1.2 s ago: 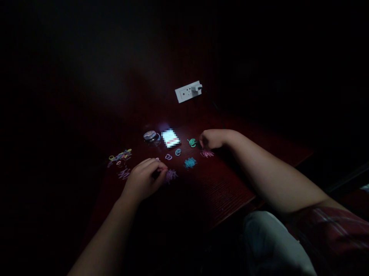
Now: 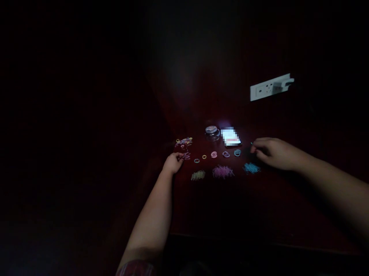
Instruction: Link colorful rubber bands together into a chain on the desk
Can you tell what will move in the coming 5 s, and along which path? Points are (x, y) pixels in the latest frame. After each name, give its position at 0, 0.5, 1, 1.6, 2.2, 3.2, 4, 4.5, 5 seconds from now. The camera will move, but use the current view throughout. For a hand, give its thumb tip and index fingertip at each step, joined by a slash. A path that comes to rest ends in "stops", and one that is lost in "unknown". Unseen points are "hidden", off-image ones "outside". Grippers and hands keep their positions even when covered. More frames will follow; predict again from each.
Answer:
left hand: (182, 159)/(184, 156) (185, 156)/(186, 151) (184, 153)/(184, 151) (184, 152)/(184, 150) (182, 153)/(183, 149) (183, 153)/(184, 149) (181, 151)/(182, 147) (186, 156)/(188, 154) (186, 157)/(187, 157)
right hand: (257, 152)/(253, 154) (251, 155)/(249, 158) (250, 155)/(248, 158) stops

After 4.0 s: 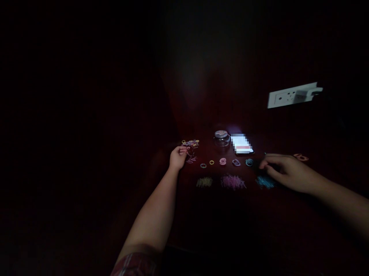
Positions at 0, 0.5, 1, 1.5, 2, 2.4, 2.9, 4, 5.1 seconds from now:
purple rubber band: hidden hidden hidden hidden (190, 153) (233, 165) (244, 173) hidden (246, 173)
left hand: (186, 153)/(187, 149) (191, 159)/(193, 157) (190, 160)/(192, 160) (189, 155)/(190, 157) (189, 150)/(189, 153) (227, 164)/(227, 165) (239, 173)/(240, 174) (199, 155)/(195, 152) (242, 175)/(243, 175)
right hand: (262, 168)/(262, 170) (262, 168)/(261, 170) (262, 168)/(260, 171) (263, 167)/(260, 170) (263, 168)/(261, 171) (249, 178)/(242, 163) (247, 174)/(246, 176) (252, 172)/(250, 174) (250, 175)/(252, 177)

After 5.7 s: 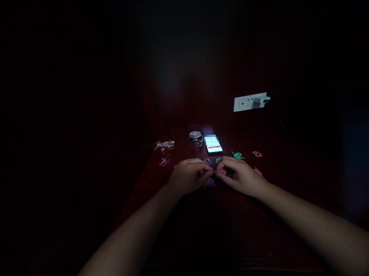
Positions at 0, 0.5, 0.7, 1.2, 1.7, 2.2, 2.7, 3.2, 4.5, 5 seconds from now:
purple rubber band: (215, 172) (214, 171) (214, 171) (212, 173) (213, 176) (213, 176) (213, 178) (214, 178) (202, 176) hidden
left hand: (211, 174)/(212, 173) (211, 174)/(212, 172) (212, 173)/(211, 173) (206, 173)/(206, 175) (210, 178)/(209, 179) (210, 178)/(210, 178) (210, 178)/(210, 179) (210, 178)/(210, 179) (200, 176)/(203, 173) (160, 166)/(161, 165)
right hand: (218, 174)/(219, 175) (218, 173)/(217, 175) (218, 175)/(216, 174) (220, 172)/(219, 175) (217, 176)/(219, 178) (216, 176)/(218, 179) (216, 181)/(216, 180) (216, 183)/(215, 179) (221, 176)/(220, 177) (223, 174)/(220, 175)

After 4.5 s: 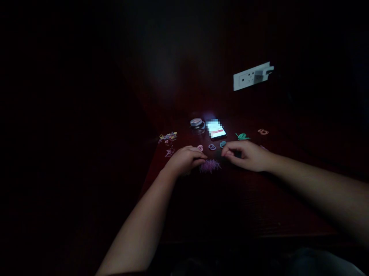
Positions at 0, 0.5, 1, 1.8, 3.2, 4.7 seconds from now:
purple rubber band: hidden hidden (166, 153) (219, 157) stops
left hand: (205, 161)/(208, 158) (167, 157)/(167, 156) (166, 152)/(166, 153) (215, 159)/(208, 157) (214, 157)/(207, 159) (217, 159)/(214, 157)
right hand: (226, 158)/(225, 159) (228, 156)/(225, 158) (228, 156)/(225, 157) (220, 161)/(218, 155) (222, 155)/(223, 154) (221, 157)/(223, 159)

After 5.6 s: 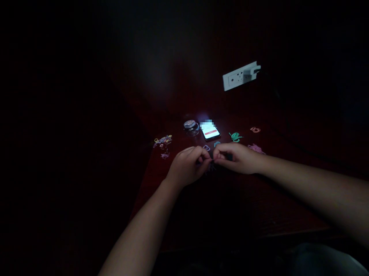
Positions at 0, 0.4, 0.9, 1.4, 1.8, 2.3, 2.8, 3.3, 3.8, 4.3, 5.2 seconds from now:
purple rubber band: (213, 160) (215, 161) (215, 159) (215, 160) (216, 160) (214, 159) (214, 161) (212, 163) (202, 163) (199, 164) (203, 165)
left hand: (209, 161)/(207, 161) (210, 161)/(208, 161) (211, 161)/(208, 161) (211, 162)/(209, 161) (211, 161)/(209, 162) (211, 162)/(210, 160) (210, 164)/(210, 160) (206, 166)/(209, 164) (197, 165)/(200, 165) (195, 163)/(197, 164) (200, 169)/(203, 166)
right hand: (215, 162)/(217, 161) (216, 161)/(217, 163) (218, 160)/(220, 160) (220, 162)/(220, 161) (221, 162)/(222, 161) (217, 161)/(218, 161) (217, 160)/(219, 162) (218, 160)/(219, 163) (220, 158)/(222, 158) (221, 160)/(223, 160) (224, 156)/(225, 155)

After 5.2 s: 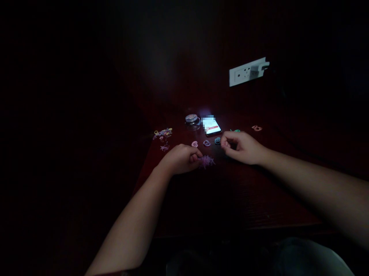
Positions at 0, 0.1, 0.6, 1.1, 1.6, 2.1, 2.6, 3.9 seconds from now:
purple rubber band: hidden hidden hidden hidden hidden (168, 146) (167, 146) (211, 155)
left hand: (200, 162)/(202, 160) (201, 162)/(203, 160) (197, 160)/(201, 158) (164, 149)/(164, 150) (165, 151)/(164, 152) (167, 146)/(166, 149) (166, 145)/(165, 148) (206, 158)/(205, 159)

